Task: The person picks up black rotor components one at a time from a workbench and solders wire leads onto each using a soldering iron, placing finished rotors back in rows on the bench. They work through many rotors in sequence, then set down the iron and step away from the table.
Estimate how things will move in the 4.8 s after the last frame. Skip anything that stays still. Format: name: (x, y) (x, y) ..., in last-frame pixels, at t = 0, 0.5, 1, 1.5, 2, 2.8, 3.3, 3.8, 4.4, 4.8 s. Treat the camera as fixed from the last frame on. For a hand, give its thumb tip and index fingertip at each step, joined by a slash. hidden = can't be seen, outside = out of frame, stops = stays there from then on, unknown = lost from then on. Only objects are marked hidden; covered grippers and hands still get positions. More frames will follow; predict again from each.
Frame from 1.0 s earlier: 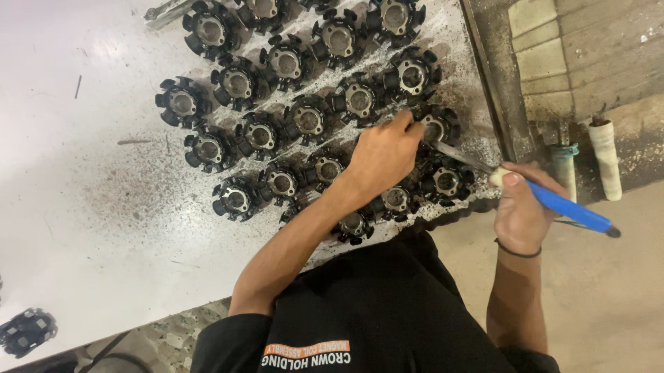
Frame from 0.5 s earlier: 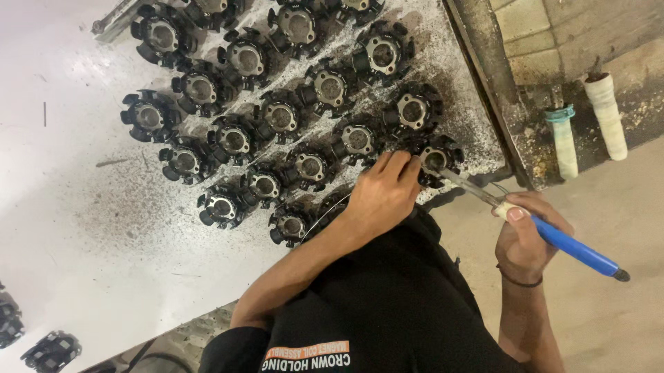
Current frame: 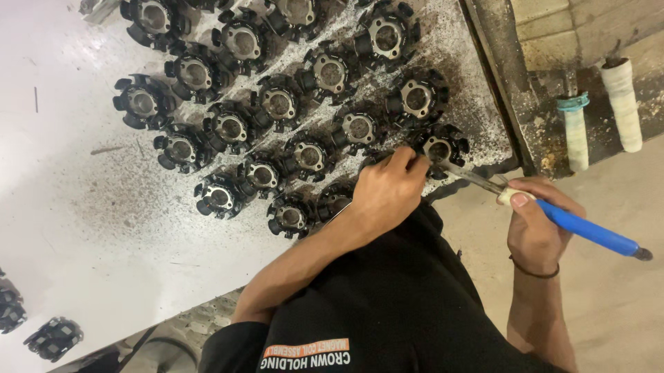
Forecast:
blue-handled soldering iron: (539, 208) (541, 208) (542, 208) (544, 204) outside outside stops
thin strand of solder wire: (338, 212) hidden hidden hidden hidden (179, 267) (154, 247) hidden hidden hidden
left hand: (416, 175)/(424, 161) (416, 174)/(422, 158) (414, 173)/(421, 159) (417, 173)/(425, 157) (403, 193)/(416, 179) (189, 293)/(184, 285) (180, 289)/(194, 267) (166, 214)/(151, 214) (188, 97)/(155, 91) (208, 76)/(174, 63)
right hand: (518, 198)/(513, 190) (518, 198)/(514, 192) (521, 195)/(519, 190) (528, 198)/(528, 187) outside (210, 220)/(214, 217) (167, 157)/(157, 160) outside outside outside

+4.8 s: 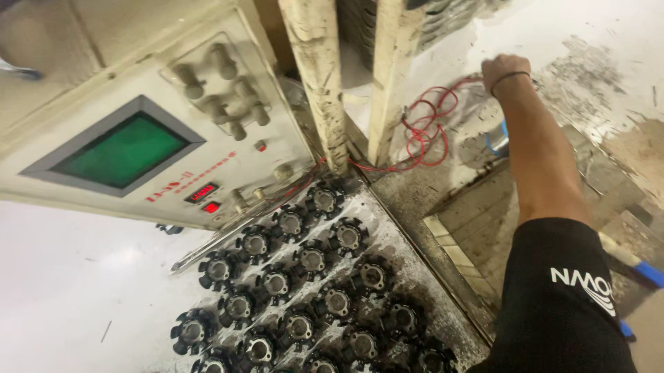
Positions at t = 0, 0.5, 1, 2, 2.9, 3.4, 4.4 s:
red test leads with taped probe: (430, 124) (443, 116) (495, 175) (479, 264) (485, 246) (490, 250) (493, 250)
left hand: (244, 309)/(219, 301) outside outside outside outside outside outside
right hand: (489, 70)/(489, 69) (519, 16)/(522, 5) (526, 190)/(515, 172) (461, 368)/(453, 354) (469, 350)/(461, 336) (473, 351)/(462, 335) (477, 342)/(465, 324)

